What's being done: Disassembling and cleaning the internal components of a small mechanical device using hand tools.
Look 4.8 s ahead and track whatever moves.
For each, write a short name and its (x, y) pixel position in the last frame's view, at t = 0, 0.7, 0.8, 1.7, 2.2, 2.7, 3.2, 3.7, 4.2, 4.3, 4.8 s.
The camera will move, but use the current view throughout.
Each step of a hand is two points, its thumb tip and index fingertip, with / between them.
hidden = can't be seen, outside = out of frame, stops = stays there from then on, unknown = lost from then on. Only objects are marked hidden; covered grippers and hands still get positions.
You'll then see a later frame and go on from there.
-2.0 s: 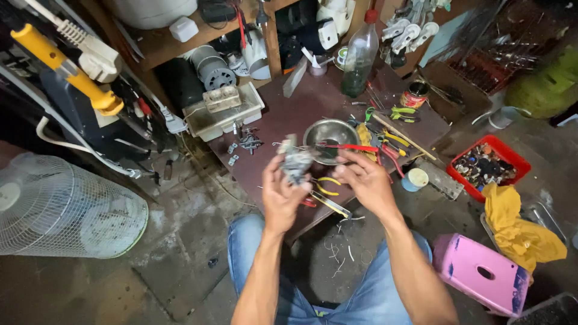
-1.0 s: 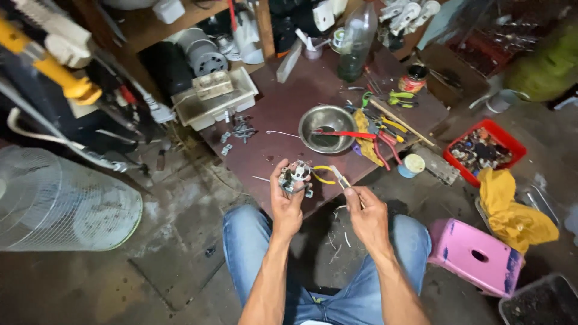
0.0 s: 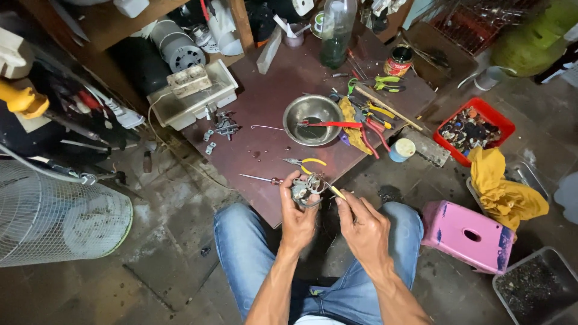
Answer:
gray metal valve assembly: (307, 189) (310, 193) (312, 193) (324, 194) (325, 192) (325, 193) (325, 197) (282, 195) (278, 200) stops
yellow utility knife: (339, 194) (342, 194) (344, 193) (367, 193) (359, 200) (362, 195) (364, 194) (361, 202) (348, 199) (349, 199) (351, 192)
left hand: (314, 196)/(299, 174) (317, 196)/(300, 179) (318, 197)/(303, 180) (329, 195)/(317, 183) (326, 193)/(316, 184) (326, 196)/(314, 185) (325, 197)/(318, 185) (280, 193)/(279, 187) (275, 197)/(273, 192) stops
right hand: (342, 200)/(342, 191) (341, 199)/(343, 197) (342, 198)/(345, 197) (366, 197)/(368, 199) (359, 205)/(361, 206) (361, 203)/(365, 202) (362, 202)/(368, 200) (361, 200)/(359, 201) (348, 190)/(337, 192) (349, 190)/(339, 193) (347, 181)/(341, 187)

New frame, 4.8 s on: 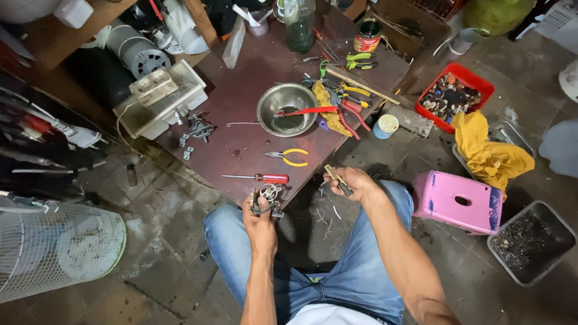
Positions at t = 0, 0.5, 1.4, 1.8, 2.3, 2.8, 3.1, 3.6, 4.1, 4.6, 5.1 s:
gray metal valve assembly: (266, 199) (268, 198) (310, 196) (315, 193) (319, 195) (323, 193) (322, 195) (325, 197) (327, 192) stops
yellow utility knife: (337, 179) (343, 179) (347, 180) (347, 183) (355, 176) (348, 179) (350, 181) (355, 174) (352, 175) (347, 183) (347, 182)
left hand: (261, 197)/(258, 193) (262, 196)/(261, 193) (303, 182)/(331, 195) (309, 184)/(335, 194) (314, 188)/(337, 198) (319, 186)/(341, 196) (318, 186)/(340, 197) (320, 189)/(342, 201) (321, 184)/(343, 196) stops
right hand: (332, 168)/(327, 175) (337, 171)/(333, 177) (352, 179)/(348, 180) (353, 184)/(347, 183) (360, 176)/(356, 176) (357, 177)/(353, 182) (356, 179)/(356, 185) (367, 175)/(364, 178) (362, 175)/(358, 178) (358, 180)/(352, 185) (361, 181)/(354, 185)

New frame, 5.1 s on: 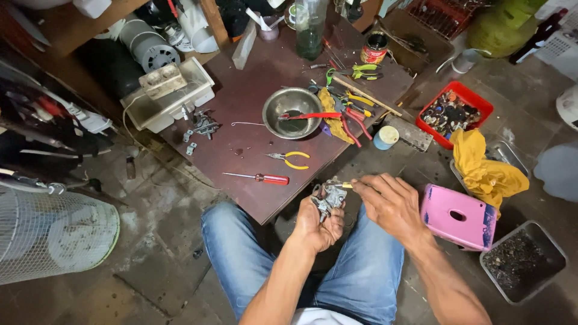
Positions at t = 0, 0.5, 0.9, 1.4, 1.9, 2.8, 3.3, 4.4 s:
gray metal valve assembly: (329, 199) (327, 196) (316, 197) (257, 201) (257, 200) (258, 198) (257, 161) (248, 153)
yellow utility knife: (348, 185) (350, 185) (365, 175) (346, 192) (351, 175) (363, 179) (342, 182) (274, 140)
red toothbrush: (313, 116) (313, 116) (313, 116) (313, 116) (313, 116) (313, 116) (313, 116) (294, 119)
left hand: (324, 189)/(343, 204) (323, 188)/(343, 201) (311, 192)/(331, 203) (247, 194)/(269, 198) (248, 196)/(269, 200) (244, 190)/(267, 197) (259, 168)/(245, 160) (274, 154)/(283, 155)
right hand: (362, 185)/(354, 189) (356, 185)/(353, 187) (370, 178)/(370, 177) (344, 182)/(340, 183) (346, 165)/(345, 167) (359, 167)/(357, 173) (340, 179)/(340, 169) (304, 128)/(304, 125)

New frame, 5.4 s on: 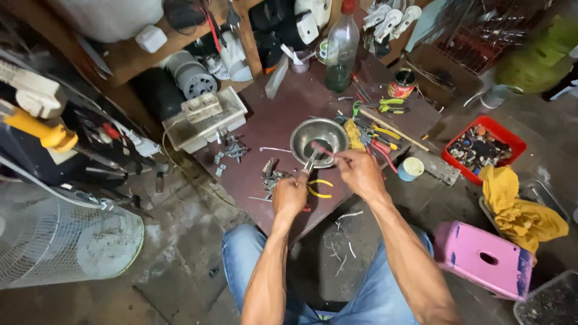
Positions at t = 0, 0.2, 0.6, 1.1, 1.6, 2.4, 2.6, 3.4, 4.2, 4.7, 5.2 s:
gray metal valve assembly: (273, 177) (273, 177) (273, 177) (273, 177) (273, 177) (273, 177) (273, 177) (273, 177) (275, 179) (281, 193) (297, 193)
yellow utility knife: (308, 166) (308, 165) (311, 165) (306, 167) (302, 171) (319, 181) (323, 182) (375, 135) (368, 143) stops
red toothbrush: (331, 154) (338, 150) (337, 155) (328, 163) (332, 159) (337, 141) stops
left hand: (306, 176)/(308, 196) (308, 169)/(309, 189) (303, 174)/(301, 182) (300, 175)/(300, 189) (296, 178)/(295, 189) (310, 190)/(327, 211) (311, 191)/(330, 218) (284, 201)/(289, 208) (291, 188)/(267, 180) (306, 205)/(263, 178) (275, 184)/(293, 188)
right hand: (337, 160)/(333, 157) (343, 158)/(338, 156) (342, 162)/(340, 158) (335, 173)/(331, 168) (337, 164)/(335, 160) (317, 181)/(313, 183) (319, 187)/(315, 186) (383, 150)/(384, 143) (378, 143)/(376, 142) (293, 185)/(289, 179) (301, 208)/(305, 196)

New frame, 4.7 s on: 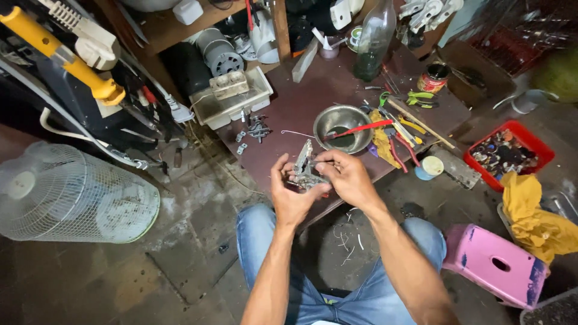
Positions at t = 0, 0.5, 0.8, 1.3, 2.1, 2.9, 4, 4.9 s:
gray metal valve assembly: (305, 172) (321, 174) (320, 173) (262, 190) (269, 199) (310, 178) (324, 176) (325, 181)
red-handled pliers: (400, 147) (400, 147) (400, 147) (400, 147) (395, 142) (424, 160) (357, 183) (357, 184)
left hand: (329, 186)/(288, 156) (299, 163)/(317, 168) (305, 166)/(324, 165) (247, 182)/(259, 176) (255, 194)/(267, 185) (298, 163)/(317, 159) (312, 157)/(327, 166) (317, 163)/(321, 174)
right hand: (319, 165)/(315, 158) (325, 188)/(330, 176) (321, 188)/(320, 189) (344, 191)/(345, 187) (397, 167)/(413, 141) (397, 178)/(404, 162) (365, 203)/(363, 177) (364, 197)/(364, 188)

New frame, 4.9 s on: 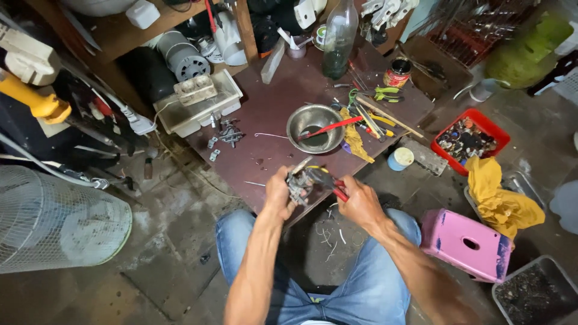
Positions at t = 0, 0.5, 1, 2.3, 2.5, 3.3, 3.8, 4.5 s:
gray metal valve assembly: (301, 183) (299, 203) (289, 195) (291, 200) (291, 200) (295, 154) (300, 147) (302, 141)
red-handled pliers: (331, 184) (352, 178) (311, 165) (315, 168) stops
left hand: (292, 166)/(297, 176) (292, 185)/(319, 182) (278, 186)/(293, 181) (287, 188)/(293, 183) (289, 187)/(296, 180) (292, 144)/(299, 138) (297, 136)/(302, 129) (300, 128)/(304, 125)
right hand: (341, 195)/(340, 186) (362, 175)/(348, 158) (317, 179)/(326, 160) (307, 189)/(306, 189) (308, 191)/(302, 187) (310, 149)/(306, 140) (313, 141)/(311, 136) (313, 131)/(314, 132)

